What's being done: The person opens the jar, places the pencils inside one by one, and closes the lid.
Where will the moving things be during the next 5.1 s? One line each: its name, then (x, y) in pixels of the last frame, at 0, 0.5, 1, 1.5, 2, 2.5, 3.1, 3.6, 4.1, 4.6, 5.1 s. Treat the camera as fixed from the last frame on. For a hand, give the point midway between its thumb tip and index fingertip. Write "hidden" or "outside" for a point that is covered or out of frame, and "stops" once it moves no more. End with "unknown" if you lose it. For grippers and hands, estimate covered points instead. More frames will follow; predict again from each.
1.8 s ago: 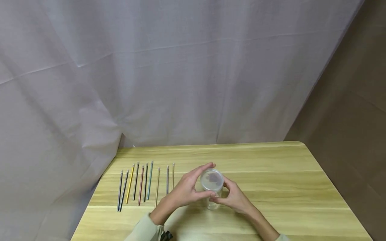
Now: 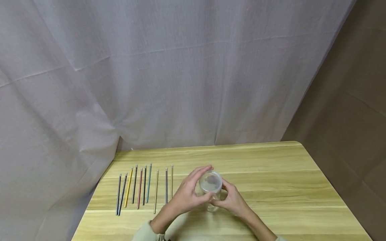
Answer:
round translucent jar lid: (210, 182) (211, 182) (211, 181) (211, 181) (211, 182) (211, 181) (211, 181) (211, 181) (209, 178) (185, 182) (177, 208)
left hand: (219, 178) (221, 178) (218, 178) (219, 177) (219, 179) (217, 176) (219, 178) (218, 178) (217, 173) (194, 179) (187, 204)

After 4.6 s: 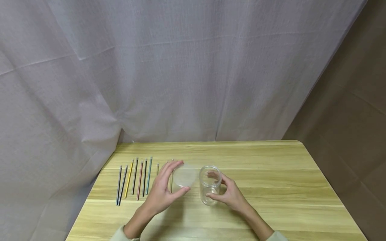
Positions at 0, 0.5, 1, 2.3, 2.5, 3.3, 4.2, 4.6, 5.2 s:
round translucent jar lid: (185, 175) (176, 201) (179, 215) stops
left hand: (193, 173) (186, 198) (189, 210) (181, 192) (180, 189) (181, 190) (190, 191) (192, 188) (194, 177)

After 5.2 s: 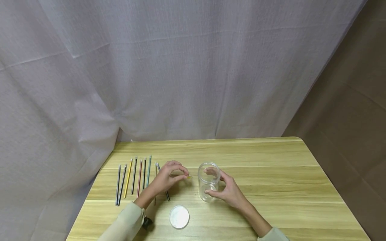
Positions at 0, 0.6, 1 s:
yellow pencil: (176, 175) (184, 166) (188, 157)
left hand: (194, 176) (196, 157) (194, 145)

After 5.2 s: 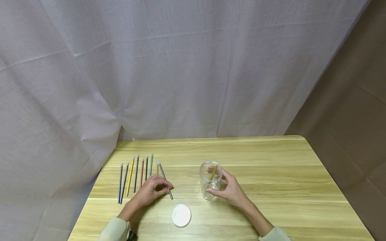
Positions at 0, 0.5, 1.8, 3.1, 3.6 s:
dark blue pencil: (165, 179) (168, 183) (182, 164) (211, 159) (217, 162)
left hand: (178, 189) (182, 191) (195, 166) (213, 151) (218, 154)

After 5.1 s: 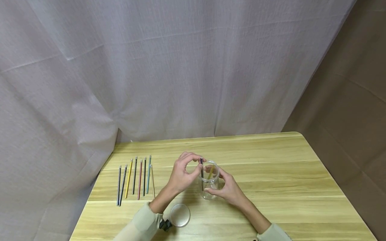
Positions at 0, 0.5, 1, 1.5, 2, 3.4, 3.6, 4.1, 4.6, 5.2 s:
yellow pencil: (153, 184) (153, 184) (153, 184) (153, 184) (153, 184) (153, 185) (153, 185) (155, 186) (156, 186) (164, 189)
left hand: (209, 162) (209, 160) (208, 160) (202, 156) (183, 161) (164, 196) (165, 196) (165, 196) (167, 197) (182, 198)

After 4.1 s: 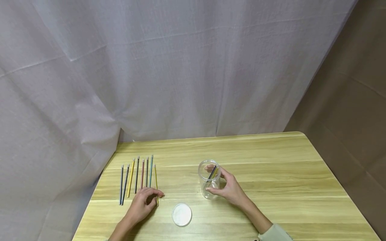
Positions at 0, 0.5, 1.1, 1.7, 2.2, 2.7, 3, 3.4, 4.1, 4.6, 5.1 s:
yellow pencil: (156, 185) (157, 185) (165, 188) (174, 184) (176, 174) (186, 161) (193, 158) (199, 159) (207, 167) (208, 171) (205, 172)
left hand: (167, 196) (169, 197) (184, 197) (191, 185) (194, 172) (196, 160) (201, 157) (207, 156) (213, 159) stops

